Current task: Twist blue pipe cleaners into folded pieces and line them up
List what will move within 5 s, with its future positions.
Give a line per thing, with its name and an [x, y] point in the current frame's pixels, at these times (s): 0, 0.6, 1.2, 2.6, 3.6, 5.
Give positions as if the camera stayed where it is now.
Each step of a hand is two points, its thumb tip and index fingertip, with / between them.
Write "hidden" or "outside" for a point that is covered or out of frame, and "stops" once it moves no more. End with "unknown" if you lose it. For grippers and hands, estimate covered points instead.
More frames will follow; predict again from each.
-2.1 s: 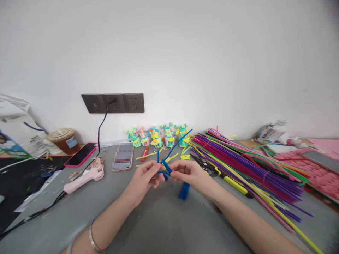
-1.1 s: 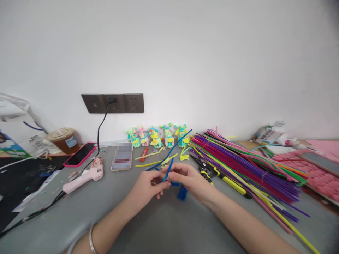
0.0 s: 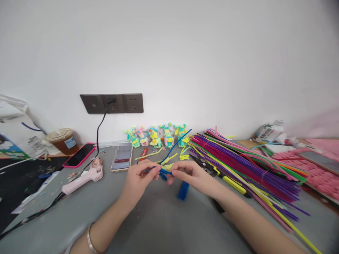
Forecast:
blue pipe cleaner folded piece: [166, 171] [168, 172] [169, 171] [170, 174] [169, 175] [172, 195]
left hand: [160, 168]/[162, 169] [163, 177]/[167, 173] [162, 174]/[165, 173] [167, 175]/[169, 187] [168, 174]/[166, 177] [176, 201]/[171, 199]
right hand: [170, 171]/[170, 180] [169, 172]/[172, 171] [171, 169]/[171, 175] [169, 174]/[172, 177] [169, 177]/[171, 177] [175, 202]/[173, 195]

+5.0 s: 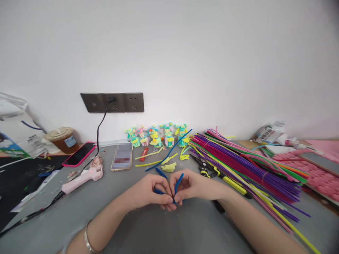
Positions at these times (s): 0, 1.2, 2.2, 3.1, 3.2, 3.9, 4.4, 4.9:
blue pipe cleaner folded piece: [173, 195] [171, 185] [172, 181] [171, 176] [171, 175] [169, 175] [164, 171] [167, 173]
left hand: [176, 200]/[171, 199] [174, 192]/[174, 193] [175, 187]/[177, 199] [172, 183]/[169, 205] [171, 181]/[174, 199] [172, 176]/[174, 190] [169, 171]/[169, 183] [170, 175]/[172, 188]
right hand: [176, 202]/[174, 195] [171, 184]/[171, 186] [173, 177]/[179, 175] [173, 171]/[178, 169] [173, 170]/[179, 169] [171, 169]/[173, 170] [172, 167]/[168, 167] [169, 173]/[165, 170]

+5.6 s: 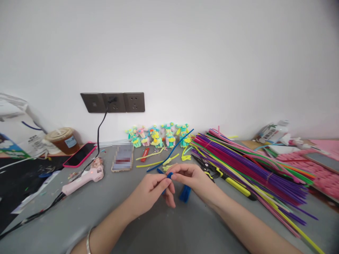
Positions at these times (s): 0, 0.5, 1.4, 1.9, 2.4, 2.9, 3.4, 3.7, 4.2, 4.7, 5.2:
blue pipe cleaner folded piece: [169, 176] [170, 170] [171, 173] [168, 176] [164, 185] stops
blue pipe cleaner folded piece: [160, 171] [160, 171] [160, 171] [160, 171] [160, 171] [162, 177] [163, 181] stops
long blue pipe cleaner: [174, 147] [174, 147] [174, 147] [174, 147] [174, 147] [174, 147] [174, 147] [174, 147] [179, 150] [206, 154] [209, 148]
yellow pipe cleaner length: [151, 164] [151, 164] [151, 164] [151, 164] [151, 164] [151, 164] [151, 164] [151, 164] [159, 165] [167, 162] [160, 165]
left hand: [173, 177]/[172, 193] [171, 174]/[175, 177] [169, 175]/[169, 190] [162, 172]/[163, 173] [158, 180]/[162, 174] [156, 179]/[160, 174] [155, 182]/[160, 173] [149, 170]/[150, 169] [151, 163]/[152, 167] [161, 177]/[162, 170] [152, 171]/[156, 165]
right hand: [171, 177]/[169, 175] [175, 165]/[175, 166] [175, 168]/[175, 165] [173, 170]/[175, 173] [177, 171]/[176, 175] [171, 182]/[162, 183] [170, 180]/[166, 185] [178, 162]/[174, 167] [172, 165]/[170, 169] [175, 162]/[175, 166] [186, 152]/[182, 154]

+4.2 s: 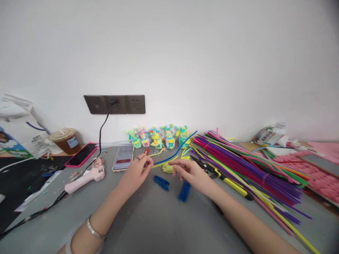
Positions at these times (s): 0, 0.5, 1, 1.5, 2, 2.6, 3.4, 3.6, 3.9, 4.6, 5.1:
blue pipe cleaner folded piece: [163, 180] [163, 180] [163, 180] [163, 180] [161, 169] [165, 172] [166, 174] [166, 177] [167, 179] [170, 187] [159, 172]
long blue pipe cleaner: [178, 150] [204, 154] [206, 149] [205, 150] [205, 154] [205, 156] [212, 161] [211, 159] [210, 159] [196, 153] [206, 156]
yellow pipe cleaner length: [159, 164] [167, 161] [160, 165] [156, 158] stops
left hand: [151, 163]/[152, 167] [161, 177]/[162, 170] [151, 171]/[156, 166] [153, 167]/[157, 166] [157, 170]/[159, 170] [164, 171]/[162, 170] [163, 168]/[161, 171] [165, 170]/[162, 174] [165, 171]/[163, 175] [170, 180]/[167, 183] [162, 169]/[162, 168]
right hand: [172, 165]/[169, 169] [174, 162]/[174, 166] [185, 152]/[181, 155] [186, 151]/[185, 156] [174, 163]/[175, 164] [171, 168]/[178, 172] [171, 175]/[173, 174] [172, 178]/[174, 177] [174, 180]/[177, 179] [177, 191]/[178, 191] [170, 173]/[174, 173]

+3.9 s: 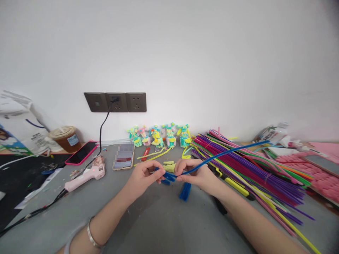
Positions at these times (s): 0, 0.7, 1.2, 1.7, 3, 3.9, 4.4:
blue pipe cleaner folded piece: [169, 178] [172, 186] [160, 171] hidden [158, 169] stops
long blue pipe cleaner: [212, 158] [198, 153] [209, 155] [182, 150] [199, 152] [201, 163] [201, 169]
left hand: [167, 170]/[164, 174] [171, 179]/[168, 182] [163, 168]/[163, 167] [171, 176]/[165, 185] [169, 178]/[171, 181] [163, 163]/[165, 168] [167, 169]/[166, 169]
right hand: [175, 180]/[178, 178] [178, 191]/[179, 190] [171, 172]/[175, 172] [174, 170]/[173, 170] [174, 165]/[178, 166] [173, 167]/[174, 160] [172, 171]/[175, 171]

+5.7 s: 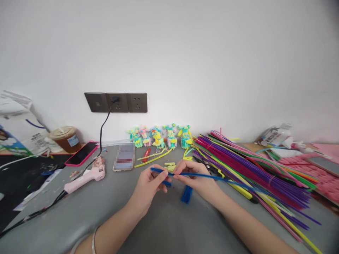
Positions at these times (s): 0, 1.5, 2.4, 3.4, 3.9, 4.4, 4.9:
long blue pipe cleaner: [204, 176] [190, 166] [189, 178] [195, 165] [197, 165] [186, 161] [153, 162]
left hand: [170, 171]/[168, 173] [173, 176]/[167, 170] [183, 213]/[177, 197] [177, 183]/[172, 178] [173, 178]/[171, 174] [176, 178]/[170, 179] [170, 170]/[166, 172]
right hand: [173, 175]/[177, 176] [175, 179]/[176, 178] [182, 205]/[184, 197] [173, 174]/[180, 175] [174, 171]/[179, 173] [171, 175]/[174, 171] [174, 173]/[181, 172]

